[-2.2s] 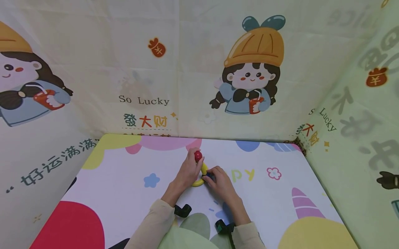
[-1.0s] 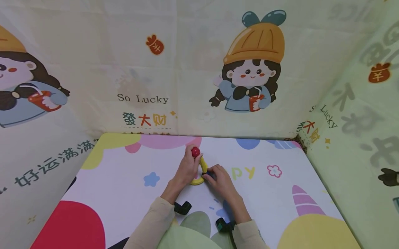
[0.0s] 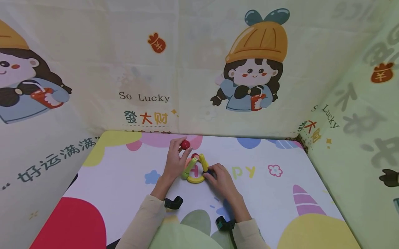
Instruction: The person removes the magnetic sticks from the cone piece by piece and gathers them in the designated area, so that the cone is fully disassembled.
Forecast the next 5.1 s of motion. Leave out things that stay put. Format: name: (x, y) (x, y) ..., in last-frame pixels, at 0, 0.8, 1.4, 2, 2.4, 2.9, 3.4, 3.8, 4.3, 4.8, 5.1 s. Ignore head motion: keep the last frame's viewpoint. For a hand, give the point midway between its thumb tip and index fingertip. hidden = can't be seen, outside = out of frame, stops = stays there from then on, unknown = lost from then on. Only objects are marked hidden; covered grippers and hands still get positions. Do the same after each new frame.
red magnetic ball: (185, 145) (167, 148) (162, 155) stops
left hand: (189, 144) (168, 148) (162, 155) (162, 158) (162, 158) (162, 158) (161, 156) (161, 156) (175, 157) (190, 166) (191, 166)

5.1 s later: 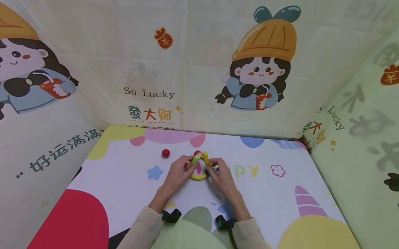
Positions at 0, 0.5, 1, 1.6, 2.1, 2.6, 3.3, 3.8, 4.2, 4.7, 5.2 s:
straight yellow magnetic stick: (206, 160) (206, 160) (206, 158) (206, 161) (209, 159) (214, 167) (220, 179) (219, 182) (215, 180) stops
straight green magnetic stick: (194, 161) (195, 162) (196, 160) (193, 159) (184, 164) (175, 172) (169, 181) (169, 182) (172, 180) stops
left hand: (195, 163) (195, 164) (197, 161) (195, 161) (187, 164) (175, 173) (168, 184) (167, 184) (168, 179) (177, 171) (190, 172)
right hand: (208, 167) (208, 161) (202, 156) (200, 160) (203, 164) (214, 166) (223, 181) (222, 185) (221, 182) (215, 176) (209, 175)

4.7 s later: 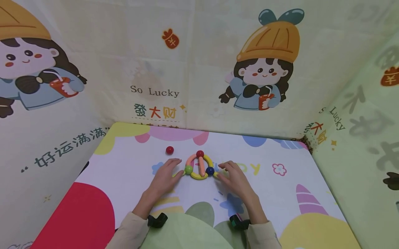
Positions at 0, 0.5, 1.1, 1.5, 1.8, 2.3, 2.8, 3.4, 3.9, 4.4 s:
straight yellow magnetic stick: (218, 175) (218, 175) (220, 174) (220, 175) (219, 174) (220, 175) (223, 173) (223, 174) (223, 174) (228, 164)
left hand: (182, 168) (194, 169) stops
right hand: (218, 173) (212, 172) (213, 175) (214, 177) (214, 177) (215, 177) (217, 174) (219, 176) (223, 176) (228, 166)

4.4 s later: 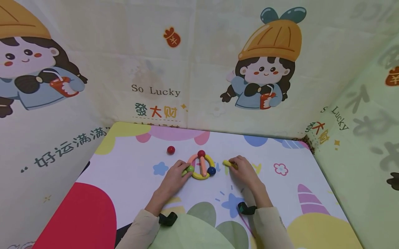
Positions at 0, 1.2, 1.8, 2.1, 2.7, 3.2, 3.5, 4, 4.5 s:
straight yellow magnetic stick: (230, 165) (233, 147) stops
straight green magnetic stick: (185, 172) (185, 172) (184, 172) (184, 173) (187, 181) (192, 202) (197, 206) stops
multicolored ring of curved magnetic sticks and balls: (201, 166) (201, 166) (201, 166) (202, 167) (202, 171) (201, 174) stops
left hand: (191, 171) (191, 170) (191, 171) (191, 172) (194, 180) (198, 188) (197, 183) (196, 168) (196, 167)
right hand: (230, 166) (235, 147) (228, 149) (219, 155) (209, 165) (202, 170) stops

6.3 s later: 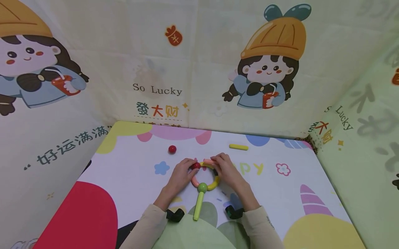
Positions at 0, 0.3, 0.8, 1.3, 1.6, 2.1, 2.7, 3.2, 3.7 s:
straight pink magnetic stick: (210, 162) (215, 160) (227, 156) (233, 154) (234, 152) (235, 149) stops
right hand: (211, 165) (215, 163) (229, 158) (235, 154) (236, 153) (238, 150) (238, 148) (233, 152) (225, 165)

